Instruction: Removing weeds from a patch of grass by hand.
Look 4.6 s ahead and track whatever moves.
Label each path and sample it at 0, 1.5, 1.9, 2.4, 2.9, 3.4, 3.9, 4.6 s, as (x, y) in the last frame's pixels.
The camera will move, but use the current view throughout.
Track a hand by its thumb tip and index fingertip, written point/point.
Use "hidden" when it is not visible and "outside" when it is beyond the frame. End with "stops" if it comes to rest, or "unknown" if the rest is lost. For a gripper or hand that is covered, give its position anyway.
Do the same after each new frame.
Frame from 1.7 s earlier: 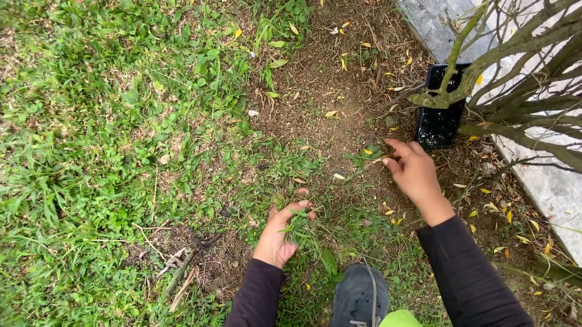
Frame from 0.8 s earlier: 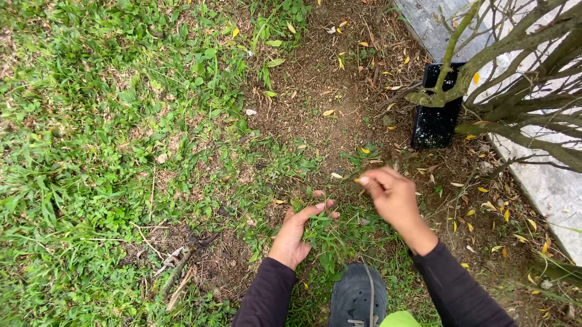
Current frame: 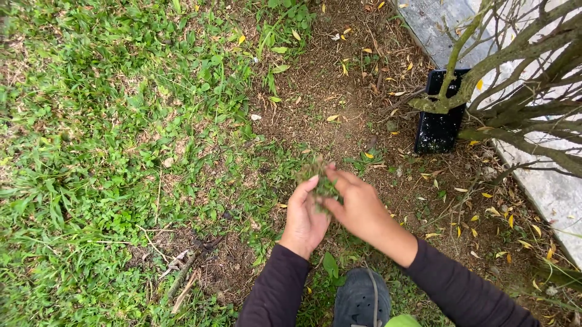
bunch of leafy green weeds: (321, 183) (354, 103) stops
left hand: (316, 173)/(326, 169) (301, 185)/(311, 186) (292, 181)/(306, 192) (300, 186)/(303, 192) (297, 188)/(300, 189) (288, 187)/(295, 192) (295, 185)/(300, 188) (303, 188)/(308, 186)
right hand: (327, 199)/(326, 171) (379, 179)/(379, 177) (367, 203)/(370, 203) (334, 184)/(333, 173) (350, 166)/(343, 163) (349, 166)/(339, 162) (359, 202)/(347, 194) (335, 203)/(331, 194)

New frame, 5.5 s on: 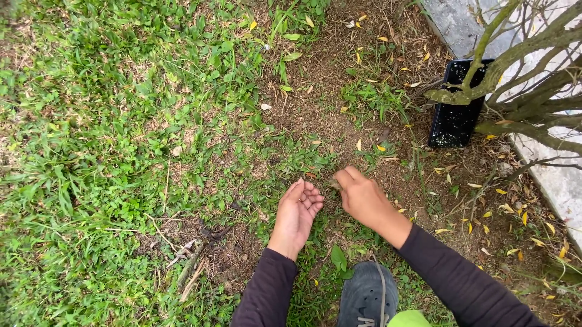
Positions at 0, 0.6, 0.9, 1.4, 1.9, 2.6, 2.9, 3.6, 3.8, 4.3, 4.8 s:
small clump of thin grass and roots: (335, 184) (315, 204) (311, 202) (308, 199) (311, 200) (309, 201) stops
right hand: (351, 185)/(337, 182) (358, 204)/(348, 191) (373, 215)/(372, 203) (378, 207)/(372, 205) (376, 200)/(371, 193) (388, 192)/(383, 189) (357, 209)/(354, 195) (349, 220)/(342, 210) (355, 211)/(345, 212) (364, 239)/(358, 214) (357, 211)/(352, 207)

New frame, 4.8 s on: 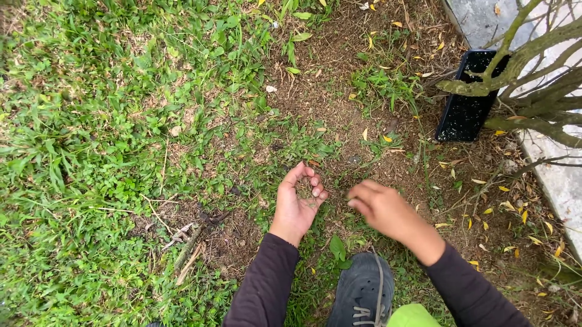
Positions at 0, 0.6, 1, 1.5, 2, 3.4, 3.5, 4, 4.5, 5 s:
small clump of thin grass and roots: (305, 188) (295, 188) (296, 190) (304, 190) (303, 195) (278, 197) (277, 196) (265, 196) stops
left hand: (298, 163)/(309, 173) (291, 161)/(300, 170) (293, 161)/(303, 171) (300, 165)/(315, 165) (302, 169)/(311, 175) (272, 165)/(273, 185) (270, 162)/(271, 182) (259, 164)/(260, 183) stops
right hand: (355, 202)/(350, 198) (339, 215)/(332, 215) (333, 210)/(329, 198) (334, 196)/(324, 194) (344, 223)/(341, 213) (334, 211)/(332, 214) (318, 219)/(316, 221) (315, 209)/(311, 210) (296, 202)/(297, 200) (311, 195)/(309, 193)

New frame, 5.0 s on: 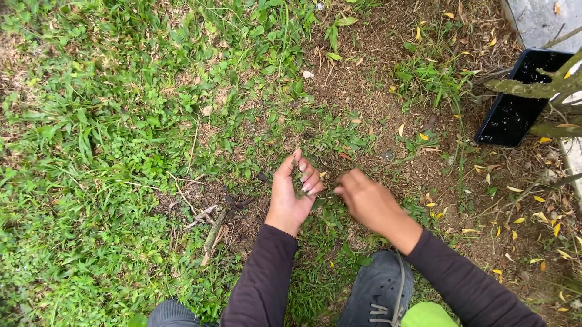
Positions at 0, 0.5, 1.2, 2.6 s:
small clump of thin grass and roots: (298, 181) (292, 184) (296, 193) (376, 195)
left hand: (296, 150)/(297, 167) (287, 154)/(290, 172) (290, 165)/(299, 173) (381, 165)/(384, 179)
right hand: (343, 185)/(340, 183) (345, 170)/(339, 172) (338, 163)/(329, 163) (430, 191)/(434, 175)

